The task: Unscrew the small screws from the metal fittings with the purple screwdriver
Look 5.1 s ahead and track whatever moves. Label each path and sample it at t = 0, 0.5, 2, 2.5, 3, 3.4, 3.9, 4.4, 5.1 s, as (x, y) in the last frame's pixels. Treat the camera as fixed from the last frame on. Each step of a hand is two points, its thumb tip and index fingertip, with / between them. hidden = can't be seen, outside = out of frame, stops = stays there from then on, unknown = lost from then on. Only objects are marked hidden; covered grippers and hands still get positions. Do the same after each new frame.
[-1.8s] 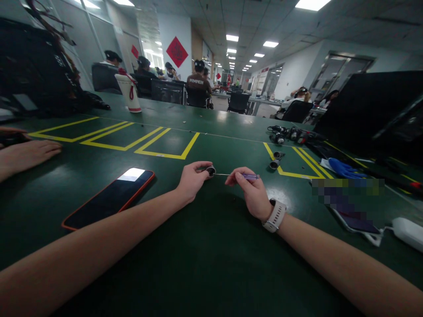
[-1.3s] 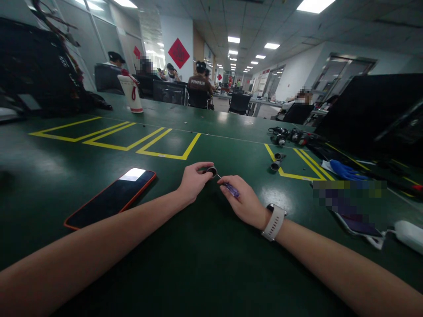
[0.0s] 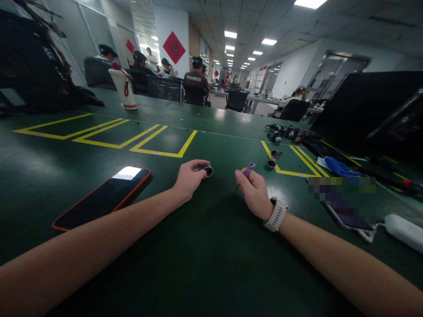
purple screwdriver: (245, 175) (249, 174) (231, 181) (228, 184) (227, 187) (226, 187) (225, 189) (226, 188) (227, 177)
cylindrical metal fitting: (208, 171) (208, 171) (209, 170) (210, 172) (211, 172) (210, 172) (210, 172) (210, 172) (216, 176)
left hand: (209, 173)/(210, 163) (208, 174)/(210, 163) (211, 174)/(212, 164) (212, 171)/(214, 165) (213, 173)/(214, 163) (211, 172)/(213, 164) (212, 171)/(214, 164) (210, 173)/(214, 166) (220, 183)/(225, 170)
right hand: (236, 172)/(240, 186) (244, 165)/(244, 177) (225, 183)/(218, 180) (221, 187)/(214, 183) (220, 190)/(213, 186) (220, 189)/(214, 186) (219, 190)/(213, 187) (220, 190)/(213, 187) (222, 189)/(218, 183)

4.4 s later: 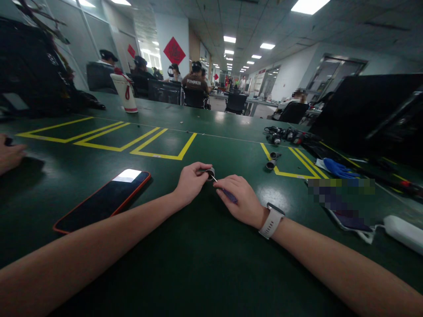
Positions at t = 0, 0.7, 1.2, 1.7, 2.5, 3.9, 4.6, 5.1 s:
purple screwdriver: (225, 190) (226, 179) (246, 166) (275, 156) (258, 154) (238, 175) (240, 178) (235, 175)
cylindrical metal fitting: (210, 174) (215, 178) (244, 169) (238, 148) stops
cylindrical metal fitting: (270, 166) (270, 166) (270, 166) (271, 161) (251, 157) (216, 173) (212, 173) (213, 175)
left hand: (209, 175)/(214, 168) (219, 185)/(224, 172) (223, 188)/(225, 172) (223, 187)/(225, 173) (225, 184)/(222, 159) (213, 188)/(227, 182) (213, 180)/(215, 166) (214, 181)/(217, 167)
right hand: (219, 192)/(212, 189) (221, 191)/(217, 185) (245, 174)/(240, 172) (268, 163)/(268, 156) (242, 159)/(250, 152) (231, 175)/(227, 171) (234, 172)/(233, 182) (225, 175)/(230, 184)

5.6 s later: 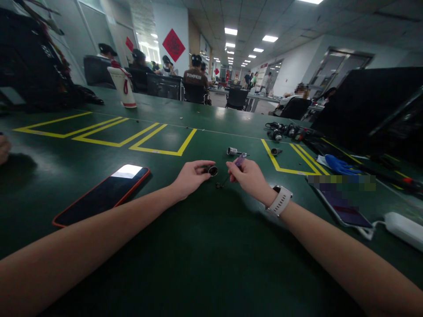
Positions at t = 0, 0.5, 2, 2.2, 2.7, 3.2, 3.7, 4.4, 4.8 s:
purple screwdriver: (235, 166) (237, 176) (236, 178) (235, 180) (236, 177) (240, 174) (230, 177) (224, 184) (226, 183)
left hand: (212, 176)/(217, 162) (212, 174)/(212, 161) (207, 170)/(209, 162) (207, 171)/(210, 163) (208, 171)/(210, 163) (208, 172)/(210, 162) (209, 172)/(210, 162) (208, 171)/(207, 165) (207, 171)/(207, 165)
right hand: (225, 164)/(230, 175) (229, 174)/(226, 176) (229, 174)/(228, 185) (227, 176)/(227, 187) (228, 173)/(227, 184) (230, 169)/(228, 181) (221, 178)/(215, 177) (217, 186)/(211, 183) (217, 185)/(211, 182)

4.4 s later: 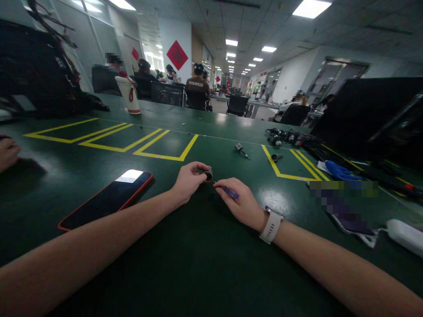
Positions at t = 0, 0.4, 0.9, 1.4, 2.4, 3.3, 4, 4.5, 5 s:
purple screwdriver: (226, 189) (227, 189) (241, 188) (234, 187) (229, 186) (235, 189) (244, 166) (276, 151) (276, 152)
cylindrical metal fitting: (208, 176) (208, 176) (207, 175) (208, 175) (209, 176) (208, 176) (241, 169) (242, 164) (242, 164)
left hand: (210, 177)/(209, 171) (209, 177)/(209, 170) (209, 176)/(209, 171) (209, 178)/(210, 170) (211, 176)/(212, 169) (209, 178)/(212, 170) (231, 179)/(232, 162) (230, 180)/(232, 167) (230, 180)/(233, 169)
right hand: (219, 191)/(213, 188) (219, 190)/(214, 188) (228, 185)/(225, 192) (226, 183)/(226, 194) (222, 187)/(216, 184) (226, 189)/(218, 184) (243, 173)/(237, 167) (267, 151)/(270, 146) (269, 153)/(271, 151)

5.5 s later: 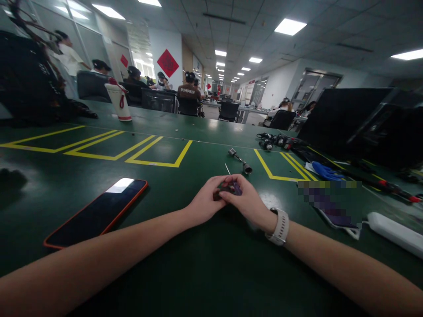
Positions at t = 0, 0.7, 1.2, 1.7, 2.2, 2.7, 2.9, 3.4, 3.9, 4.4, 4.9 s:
purple screwdriver: (234, 182) hidden hidden (258, 173) (250, 184) (237, 188) (241, 185) (241, 186) (236, 210) stops
cylindrical metal fitting: (223, 189) (208, 191) (205, 191) (206, 191) (200, 184) (201, 186) (207, 191) (204, 190) (204, 190) (207, 192) (212, 197)
left hand: (228, 202)/(233, 178) (209, 199)/(216, 183) (203, 200)/(215, 187) (200, 202)/(218, 192) (200, 193)/(203, 179) (200, 194)/(203, 181) (201, 201)/(214, 197) (203, 197)/(207, 187) (204, 193)/(203, 180) (205, 196)/(205, 182) (211, 201)/(210, 187)

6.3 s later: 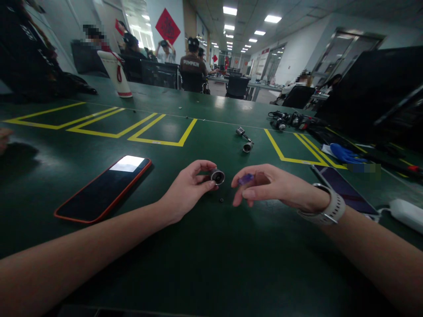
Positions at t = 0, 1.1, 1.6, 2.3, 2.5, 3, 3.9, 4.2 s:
purple screwdriver: (242, 181) (253, 180) (250, 189) (240, 210) (241, 213) (271, 194) (263, 163) (264, 164)
left hand: (216, 184)/(217, 168) (214, 181)/(215, 164) (215, 180)/(216, 165) (212, 182)/(215, 177) (211, 180)/(215, 176) (211, 178)/(213, 172) (212, 177)/(213, 165) (212, 176)/(213, 162)
right hand: (241, 194)/(233, 192) (232, 178)/(243, 198) (234, 186)/(230, 195) (222, 212)/(224, 214) (224, 213)/(226, 215) (248, 185)/(252, 202) (253, 152)/(258, 169) (254, 151)/(260, 168)

